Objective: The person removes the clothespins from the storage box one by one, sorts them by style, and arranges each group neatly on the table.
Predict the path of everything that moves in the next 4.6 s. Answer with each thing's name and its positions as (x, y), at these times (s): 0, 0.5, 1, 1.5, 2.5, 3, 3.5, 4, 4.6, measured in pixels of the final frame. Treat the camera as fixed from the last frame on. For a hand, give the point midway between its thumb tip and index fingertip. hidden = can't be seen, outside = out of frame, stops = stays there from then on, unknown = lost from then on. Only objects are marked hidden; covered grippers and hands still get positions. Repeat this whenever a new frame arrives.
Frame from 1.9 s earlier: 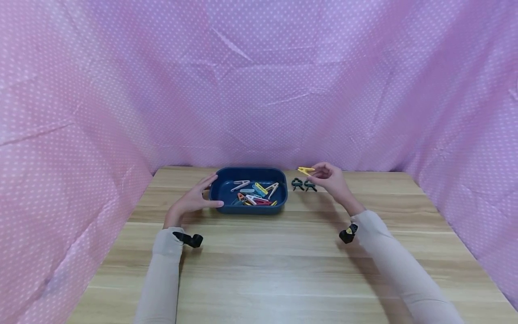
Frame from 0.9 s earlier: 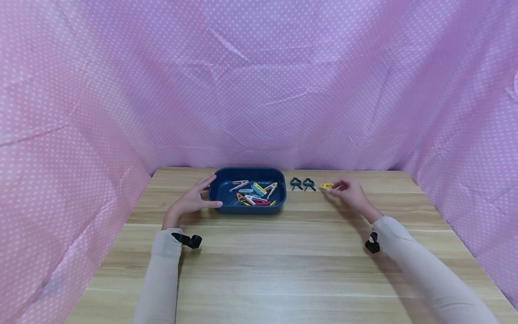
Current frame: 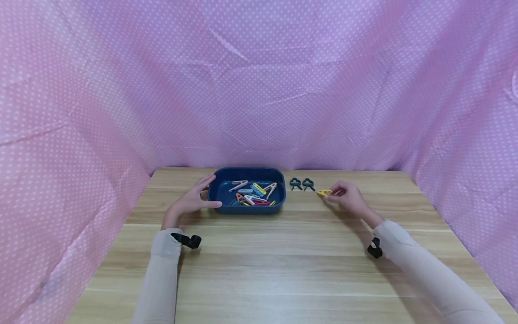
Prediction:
yellow clothespin: (325, 193) (319, 200) (308, 201) (302, 201) stops
right hand: (329, 197) (323, 207) (310, 209) (302, 209) (299, 207) (298, 207) (299, 201) (288, 184) (261, 179)

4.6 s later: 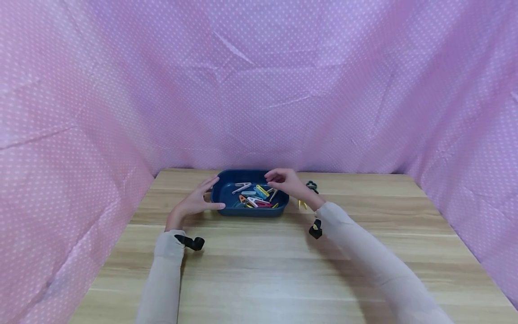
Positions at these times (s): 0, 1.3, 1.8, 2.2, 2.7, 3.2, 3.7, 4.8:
yellow clothespin: (262, 191) (262, 191) (262, 191) (263, 192) (262, 192) (261, 190) (261, 191) (278, 186)
right hand: (265, 181) (256, 187) (257, 191) (256, 193) (255, 193) (256, 195) (256, 194) (277, 187)

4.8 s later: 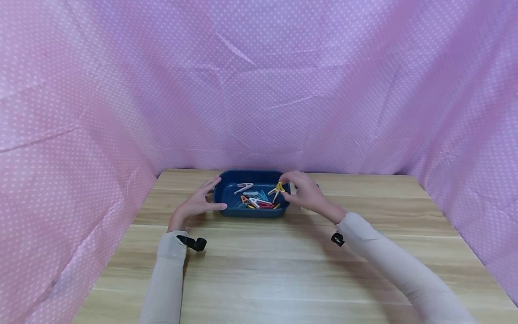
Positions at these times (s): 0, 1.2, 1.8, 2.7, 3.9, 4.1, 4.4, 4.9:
yellow clothespin: (280, 187) (322, 200) (320, 206) (313, 202) stops
right hand: (279, 188) (324, 203) (324, 211) (316, 210) (313, 210) (313, 210) (313, 210) (310, 204)

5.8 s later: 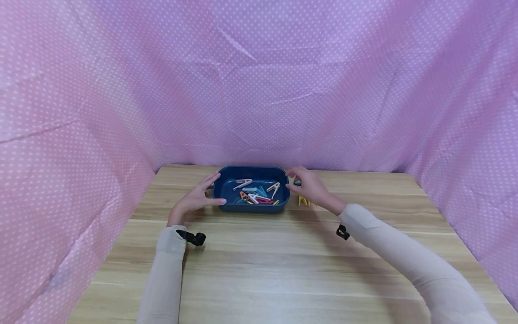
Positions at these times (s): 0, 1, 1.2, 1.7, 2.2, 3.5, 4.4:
right hand: (285, 181) (259, 186) (259, 186) (257, 190) (259, 190) (256, 191) (262, 188)

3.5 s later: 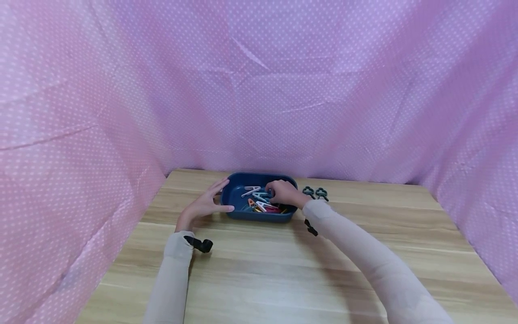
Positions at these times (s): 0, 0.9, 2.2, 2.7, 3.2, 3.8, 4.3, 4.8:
blue clothespin: (271, 193) (276, 193) (298, 190) (314, 192) (329, 198) (332, 204) stops
right hand: (265, 198) (271, 195) (298, 190) (316, 192) (330, 200) (334, 206) (336, 212) (332, 214)

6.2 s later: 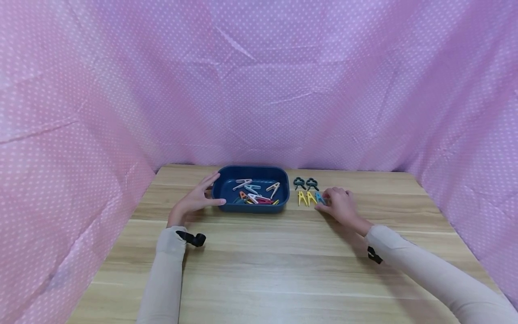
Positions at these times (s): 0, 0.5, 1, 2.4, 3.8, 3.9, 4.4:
right hand: (319, 204) (314, 200) (310, 196) (272, 195) (271, 201) stops

